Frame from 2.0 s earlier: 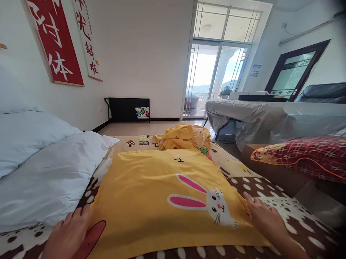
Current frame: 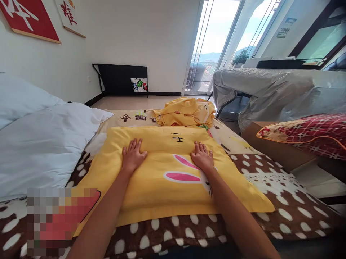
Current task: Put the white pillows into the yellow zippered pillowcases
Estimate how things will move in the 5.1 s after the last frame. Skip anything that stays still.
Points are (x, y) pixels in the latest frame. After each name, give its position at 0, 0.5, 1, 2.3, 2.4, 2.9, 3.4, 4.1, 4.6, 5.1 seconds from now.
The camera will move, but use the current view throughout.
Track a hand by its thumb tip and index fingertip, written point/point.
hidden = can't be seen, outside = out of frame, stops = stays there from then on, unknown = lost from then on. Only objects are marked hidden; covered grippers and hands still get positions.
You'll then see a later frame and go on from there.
left hand: (144, 151)/(140, 140) (110, 158)/(107, 150) (168, 192)/(171, 168) (161, 211)/(166, 180) (165, 202)/(172, 177) unknown
right hand: (194, 152)/(196, 142) (220, 157)/(218, 151) (168, 192)/(163, 168) (177, 208)/(174, 174) (173, 203)/(168, 173) (229, 196)/(232, 174) (226, 174)/(222, 163) (156, 135)/(157, 137) (184, 134)/(183, 132) (196, 133)/(197, 131)

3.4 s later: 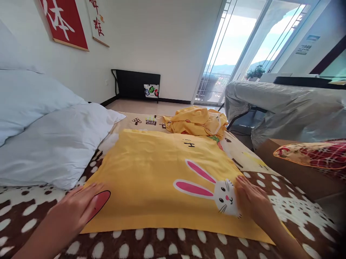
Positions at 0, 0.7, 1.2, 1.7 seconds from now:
left hand: (97, 198)/(106, 184) (164, 139)/(163, 141) (141, 137)/(139, 138) (124, 138)/(125, 135)
right hand: (239, 191)/(234, 178) (166, 140)/(167, 143) (193, 143)/(193, 141) (206, 143)/(207, 141)

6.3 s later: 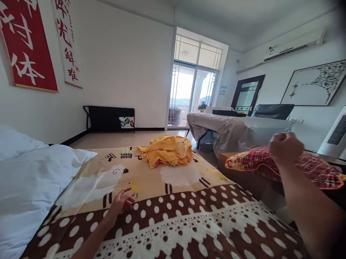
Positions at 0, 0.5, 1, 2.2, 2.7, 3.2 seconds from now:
empty yellow zippered pillowcase: hidden (165, 150) (165, 150) (143, 184) (149, 190) (113, 202)
left hand: (132, 193)/(132, 189) (134, 202)/(136, 198) (134, 203)/(137, 201) (107, 188)/(113, 179) unknown
right hand: (252, 132)/(251, 133) (156, 158)/(155, 161) (156, 144)/(156, 143) (144, 178)/(142, 178) (134, 222)/(119, 209) (159, 166)/(158, 169)

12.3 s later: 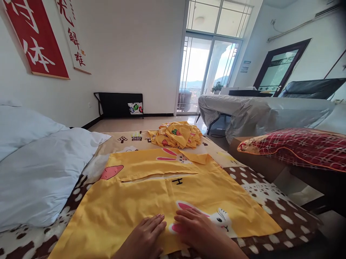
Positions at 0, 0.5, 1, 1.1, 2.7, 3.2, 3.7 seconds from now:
left hand: (159, 251)/(170, 226) (159, 243)/(166, 236) unknown
right hand: (183, 232)/(174, 223) (187, 232)/(180, 235) (235, 208)/(234, 213) (197, 192)/(192, 187) (203, 150)/(205, 148) (156, 160)/(155, 155) (196, 154)/(197, 149)

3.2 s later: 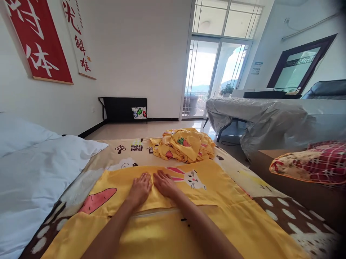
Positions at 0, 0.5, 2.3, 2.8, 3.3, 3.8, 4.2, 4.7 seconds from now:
left hand: (147, 183)/(148, 174) (108, 183)/(109, 175) unknown
right hand: (157, 182)/(156, 174) (208, 173)/(209, 165) (229, 197)/(226, 188) (219, 195)/(214, 185) (140, 191)/(141, 182) (188, 186)/(189, 179) (206, 188)/(207, 180) (206, 188)/(207, 181)

